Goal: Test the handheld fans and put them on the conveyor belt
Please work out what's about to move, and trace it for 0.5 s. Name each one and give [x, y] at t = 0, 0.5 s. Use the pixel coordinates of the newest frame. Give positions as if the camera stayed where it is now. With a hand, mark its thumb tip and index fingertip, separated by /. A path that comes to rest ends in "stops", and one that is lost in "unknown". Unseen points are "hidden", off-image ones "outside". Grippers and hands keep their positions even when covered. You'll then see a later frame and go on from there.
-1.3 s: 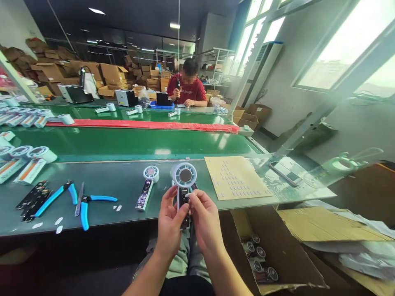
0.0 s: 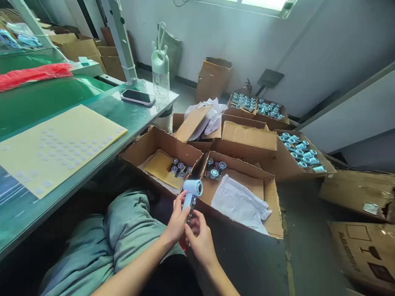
light blue handheld fan: [191, 201] [229, 188]
left hand: [189, 204]/[185, 191] [186, 182]/[188, 173]
right hand: [184, 223]/[190, 213] [228, 197]/[229, 198]

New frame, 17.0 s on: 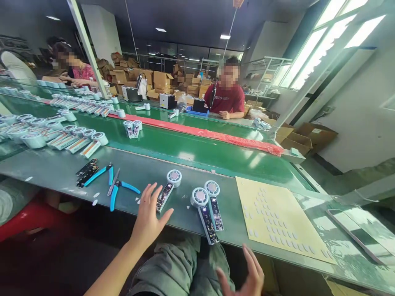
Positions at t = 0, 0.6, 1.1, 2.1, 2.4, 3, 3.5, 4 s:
light blue handheld fan: [204, 214] [204, 214] [193, 200] [193, 246] [191, 247] [192, 243] stops
light blue handheld fan: [214, 204] [214, 204] [204, 193] [216, 247] stops
left hand: [170, 209]/[165, 190] [173, 204]/[172, 188] [196, 203]/[200, 200] [189, 254]/[193, 243] [189, 255]/[192, 240] [190, 253]/[196, 253] [188, 254]/[194, 245] [189, 253]/[194, 246]

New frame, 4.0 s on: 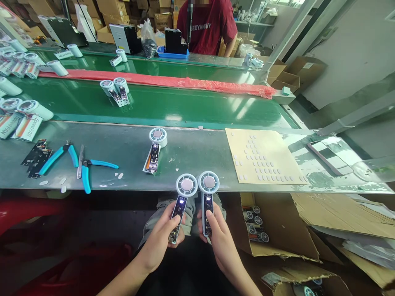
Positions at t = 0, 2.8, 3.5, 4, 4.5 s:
light blue handheld fan: [181, 204] hidden hidden [174, 185] [186, 192]
light blue handheld fan: [208, 201] hidden hidden [232, 195] [225, 196]

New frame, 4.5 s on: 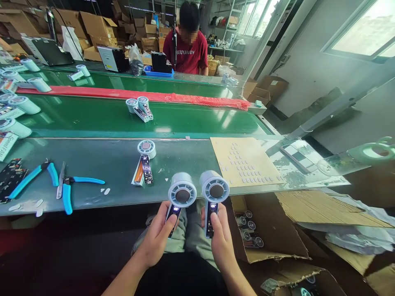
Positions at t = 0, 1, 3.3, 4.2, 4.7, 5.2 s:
light blue handheld fan: [178, 203] [183, 203] [187, 96] stops
light blue handheld fan: [213, 201] [214, 201] [194, 97] stops
light blue handheld fan: [136, 109] [136, 109] [136, 109] [155, 105] [164, 197] [165, 201]
light blue handheld fan: [146, 108] [146, 108] [146, 108] [182, 104] [193, 199] [191, 200]
left hand: [175, 214]/[179, 206] [182, 209]/[186, 203] [114, 131]/[118, 135] [164, 132]/[167, 136] [167, 206]/[171, 209] [169, 211]/[173, 212]
right hand: [215, 213]/[208, 204] [214, 207]/[211, 197] [179, 106]/[181, 106] [191, 132]/[188, 133] [203, 210]/[197, 202] [197, 212]/[195, 201]

